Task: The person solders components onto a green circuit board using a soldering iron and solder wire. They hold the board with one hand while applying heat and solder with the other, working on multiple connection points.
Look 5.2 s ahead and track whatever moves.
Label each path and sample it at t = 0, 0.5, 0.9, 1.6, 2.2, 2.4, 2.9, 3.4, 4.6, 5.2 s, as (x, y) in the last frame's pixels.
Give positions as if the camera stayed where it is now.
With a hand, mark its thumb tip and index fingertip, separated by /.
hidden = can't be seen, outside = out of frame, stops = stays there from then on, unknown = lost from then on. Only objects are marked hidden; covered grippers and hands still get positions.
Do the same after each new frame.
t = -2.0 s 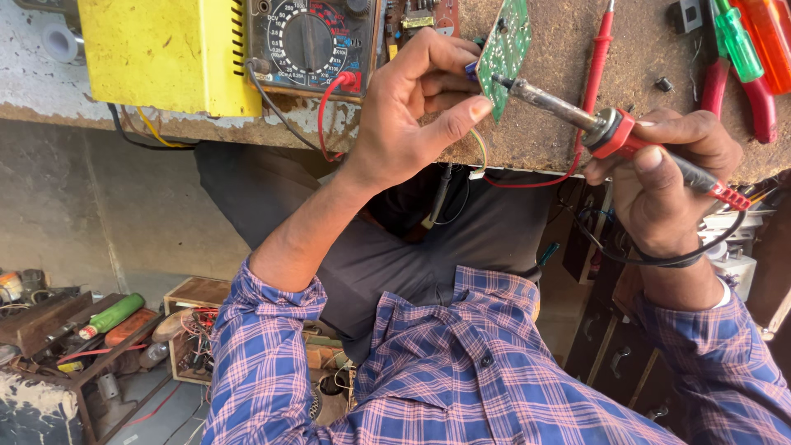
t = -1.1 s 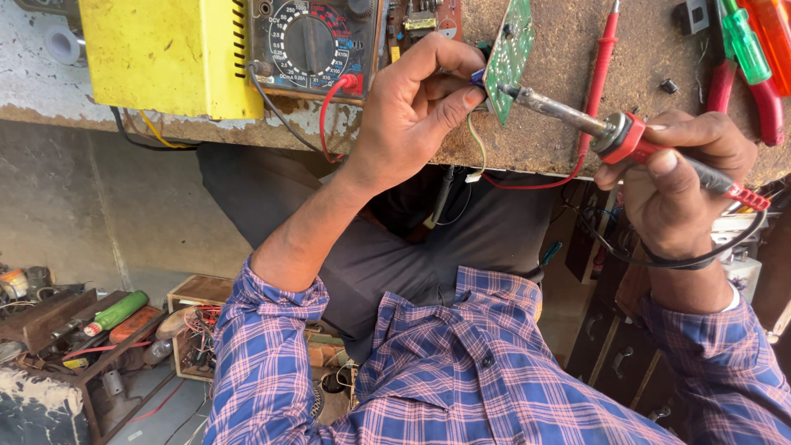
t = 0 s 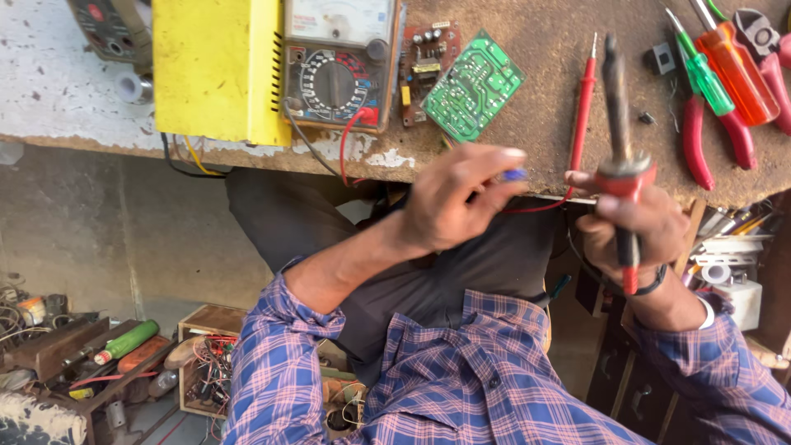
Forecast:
red and black soldering iron: (625, 180) (615, 184) (624, 170) (703, 158) (602, 215) (601, 213) (598, 212) (598, 218) outside outside
green circuit board with ribbon wire: (473, 87) (473, 87) (473, 87) (473, 87) (473, 87) (473, 87) (473, 87) (473, 87) (587, 24) (604, 5)
small blue capacitor: (513, 176) (546, 200) (554, 190) (510, 142) (494, 127) (496, 129) (497, 129) (498, 129) (590, 69) (539, 43)
left hand: (520, 186)/(503, 149) (546, 220)/(549, 149) (540, 202)/(545, 181) (508, 156)/(499, 140) (493, 143)/(480, 132) (492, 143)/(481, 132) (493, 143)/(480, 134) (493, 141)/(482, 133) (584, 77)/(585, 64) (537, 59)/(527, 40)
right hand: (577, 226)/(608, 196) (571, 207)/(605, 207) (570, 207)/(613, 190) (712, 215)/(701, 183) (603, 246)/(625, 225) (603, 244)/(627, 222) (602, 243)/(627, 222) (603, 249)/(627, 225) outside outside

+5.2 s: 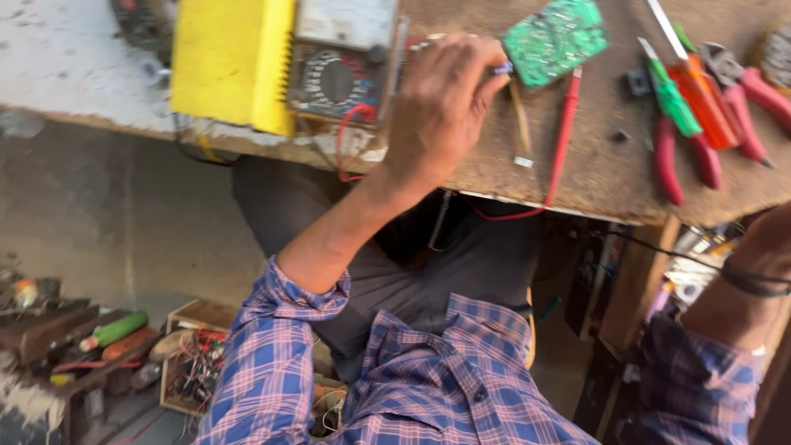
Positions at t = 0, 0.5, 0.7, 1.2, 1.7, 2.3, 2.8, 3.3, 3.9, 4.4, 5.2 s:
red and black soldering iron: (719, 166) (595, 206) (558, 236) (556, 216) (554, 175) (600, 162) (608, 170) (634, 168) (663, 221) (659, 225) (645, 209)
green circuit board with ribbon wire: (554, 40) (532, 66) stops
brown circuit board with green underside: (413, 91) (413, 91) (413, 91) (413, 91) (413, 91) (468, 158) (516, 180) (543, 197) (530, 201) (540, 211) (566, 198)
small blue capacitor: (502, 69) (468, 214) (487, 210) (514, 205) (511, 195) (544, 185) (550, 188) (570, 188) (584, 221) (581, 229) (570, 209)
left hand: (502, 83)/(492, 65) (466, 223)/(459, 210) (472, 219)/(480, 211) (504, 214)/(515, 206) (466, 165)/(437, 122) (474, 187)/(464, 140) (529, 200)/(477, 126) (516, 204)/(532, 149) (483, 194)/(547, 168) (500, 215)/(553, 186) (536, 237)/(555, 181)
right hand: (749, 101)/(759, 96) (540, 226)/(575, 229) (504, 243)/(543, 253) (514, 210)/(534, 231) (509, 193)/(540, 188) (542, 189)/(590, 185) (547, 198)/(591, 194) (573, 196)/(629, 192) (586, 248)/(633, 239) (597, 237)/(632, 235) (570, 229)/(611, 230)

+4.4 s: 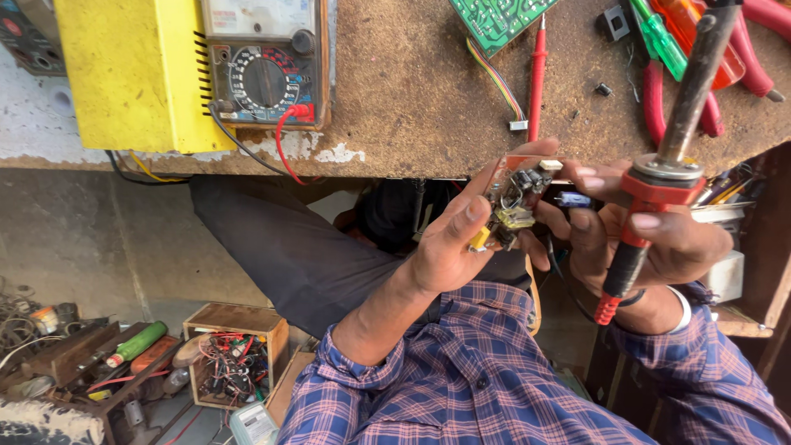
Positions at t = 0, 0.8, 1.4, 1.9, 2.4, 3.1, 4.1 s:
red and black soldering iron: (662, 185) (644, 170) (658, 167) (633, 160) (603, 166) (601, 163) (622, 165)
brown circuit board with green underside: (514, 201) (543, 183) (482, 190) (483, 192) (478, 190) (474, 187) (497, 197)
small blue capacitor: (573, 199) (558, 180) (573, 184) (554, 180) (534, 186) (533, 183) (544, 178)
left hand: (476, 202)/(537, 155) (520, 221)/(538, 148) (435, 173)/(495, 128) (476, 189)/(492, 143) (475, 182)/(485, 164) (457, 182)/(478, 149) (498, 218)/(485, 155)
right hand: (592, 205)/(631, 200) (560, 201)/(606, 201) (576, 204)/(625, 197) (556, 196)/(613, 185) (538, 201)/(586, 190) (537, 193)/(587, 186) (550, 193)/(604, 187)

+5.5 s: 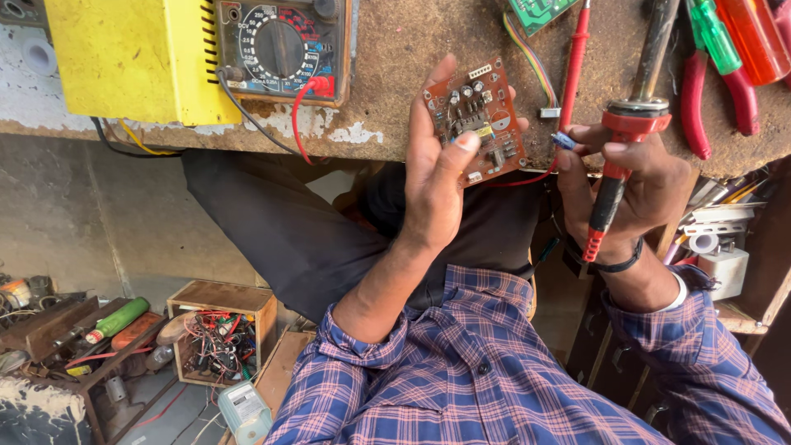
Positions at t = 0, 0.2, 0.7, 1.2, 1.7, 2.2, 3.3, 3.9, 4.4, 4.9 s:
red and black soldering iron: (635, 121) (625, 123) (618, 125) (610, 117) (609, 118) (606, 123) (613, 123) (610, 129) (599, 141) (587, 151)
brown circuit board with green underside: (477, 122) (473, 120) (497, 121) (512, 129) (511, 129) (510, 132) (514, 138) (515, 141) (516, 146) (523, 147)
small blue capacitor: (564, 141) (556, 143) (551, 144) (545, 133) (544, 133) (543, 136) (549, 138) (543, 139) (538, 142) (560, 162)
left hand: (469, 137)/(453, 63) (464, 131)/(449, 70) (495, 145)/(472, 79) (518, 163)/(491, 88) (515, 165)/(488, 90) (512, 167)/(487, 96) (519, 175)/(497, 105) (521, 177)/(496, 108) (527, 180)/(498, 112) (563, 178)/(514, 99)
right hand: (564, 150)/(612, 145) (559, 151)/(609, 146) (554, 153)/(602, 150) (547, 144)/(593, 142) (544, 145)/(591, 140) (540, 146)/(586, 145) (547, 143)/(593, 143) (551, 143)/(591, 152) (543, 150)/(584, 164) (549, 195)/(556, 172)

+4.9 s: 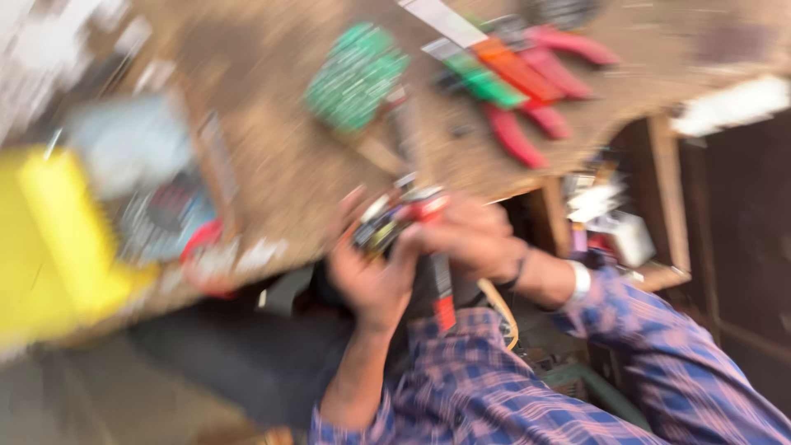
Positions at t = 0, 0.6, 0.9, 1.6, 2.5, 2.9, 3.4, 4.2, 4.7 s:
red and black soldering iron: (426, 208) (464, 205) (469, 208) (475, 225) (484, 192) (485, 195) (477, 194) (435, 228) (428, 244)
brown circuit board with green underside: (381, 225) (392, 243) (405, 241) (409, 232) (405, 189) (406, 188) (404, 188) (384, 203) (379, 221)
small blue capacitor: (412, 224) (436, 240) (439, 239) (439, 242) (425, 216) (427, 214) (421, 215) hidden hidden
left hand: (419, 234)/(358, 194) (426, 246)/(380, 216) (441, 253)/(384, 210) (439, 257)/(373, 217) (429, 226)/(411, 219) (428, 224)/(412, 215) (420, 222)/(405, 208) (388, 241)/(380, 226) (360, 243)/(370, 254)
right hand: (421, 249)/(411, 233) (448, 249)/(464, 231) (451, 243)/(473, 233) (452, 248)/(468, 249) (446, 215)/(476, 214) (446, 218)/(475, 217) (439, 220)/(470, 216) (413, 250)/(419, 249) (417, 277)/(427, 261)

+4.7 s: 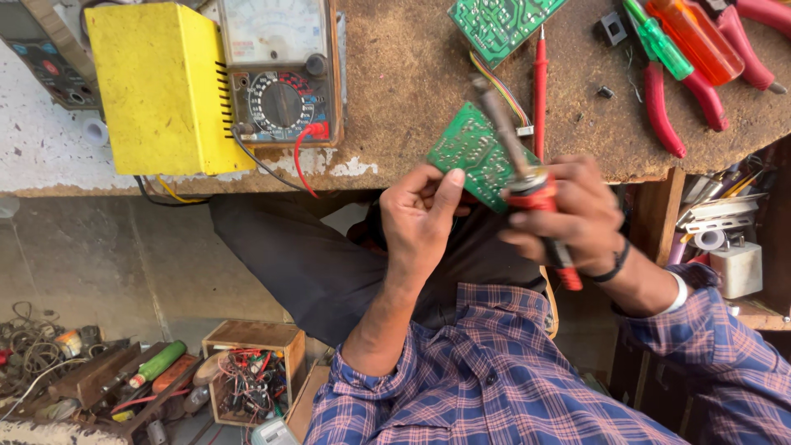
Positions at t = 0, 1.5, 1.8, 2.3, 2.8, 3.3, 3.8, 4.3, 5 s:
red and black soldering iron: (531, 194) (632, 143) (624, 141) (617, 145) (553, 150) (530, 155) (546, 126) stops
brown circuit board with green underside: (482, 157) (471, 75) (461, 65) (457, 75) (444, 63) (444, 71) stops
left hand: (456, 174)/(459, 189) (449, 91)/(451, 101) (443, 82)/(446, 93) (433, 90)/(424, 93) (418, 91)/(413, 97) (421, 94)/(411, 103) (422, 97)/(410, 104) stops
right hand: (505, 225)/(525, 212) (639, 172)/(650, 154) (625, 182)/(637, 164) (618, 174)/(624, 151) (564, 171)/(571, 152) (546, 177)/(554, 158) (586, 130)/(572, 130) (586, 134)/(572, 132) (582, 137)/(571, 135)

